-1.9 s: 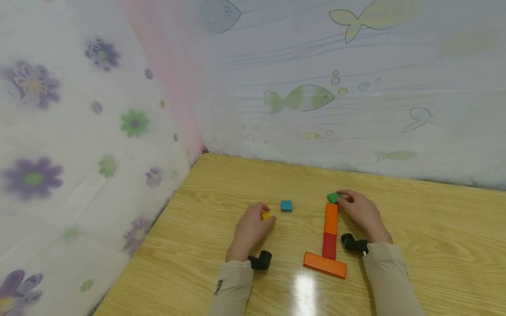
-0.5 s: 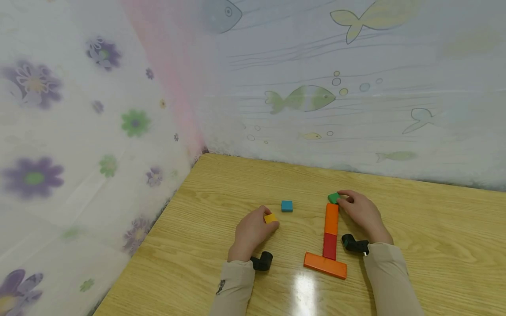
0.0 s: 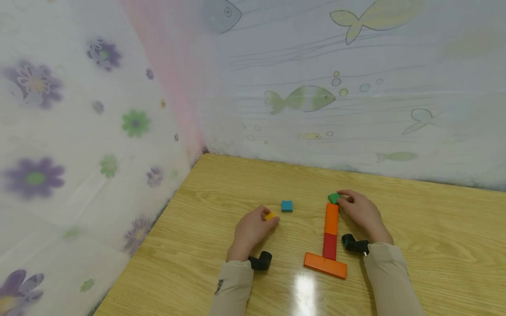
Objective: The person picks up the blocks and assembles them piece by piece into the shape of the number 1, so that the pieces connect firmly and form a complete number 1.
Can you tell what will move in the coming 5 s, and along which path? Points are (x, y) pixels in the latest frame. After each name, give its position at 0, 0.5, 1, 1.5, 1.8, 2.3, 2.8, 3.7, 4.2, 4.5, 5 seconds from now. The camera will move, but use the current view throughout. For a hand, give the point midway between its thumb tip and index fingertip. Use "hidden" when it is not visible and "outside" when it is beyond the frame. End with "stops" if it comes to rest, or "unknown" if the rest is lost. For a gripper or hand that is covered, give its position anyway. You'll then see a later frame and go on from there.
yellow square block: (270, 216) (271, 213) (273, 211) (281, 209) (291, 204) (306, 194) (320, 191) (320, 198) stops
left hand: (272, 217) (273, 212) (275, 211) (282, 209) (293, 204) (309, 195) (322, 191) (319, 199) stops

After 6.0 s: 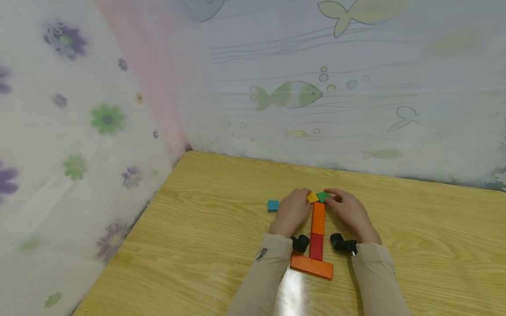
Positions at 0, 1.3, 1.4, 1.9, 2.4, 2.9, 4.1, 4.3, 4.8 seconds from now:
left hand: (308, 197) (309, 196) (308, 195) (301, 192) (283, 190) (273, 196) (275, 204) stops

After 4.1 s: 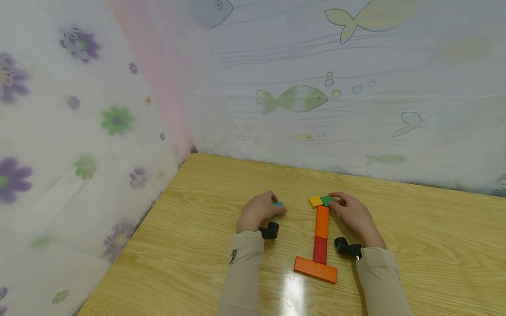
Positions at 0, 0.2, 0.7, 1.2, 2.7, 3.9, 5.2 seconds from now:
blue square block: (277, 205) (278, 205) (279, 206) (281, 205) (290, 205) stops
left hand: (279, 207) (280, 207) (279, 208) (278, 207) (290, 207) stops

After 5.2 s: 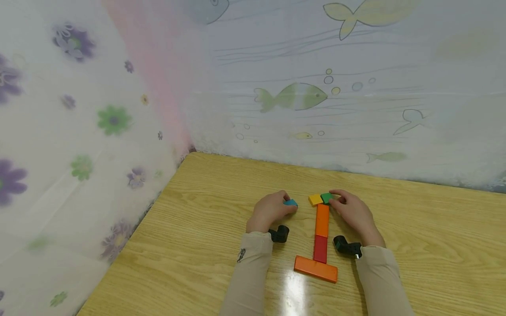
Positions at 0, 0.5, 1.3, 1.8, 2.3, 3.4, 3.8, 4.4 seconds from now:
blue square block: (291, 204) (291, 203) (290, 204) (293, 204) (294, 203) (302, 203) (305, 203) (307, 203)
left hand: (291, 206) (291, 206) (291, 206) (292, 205) (293, 204) (299, 204) stops

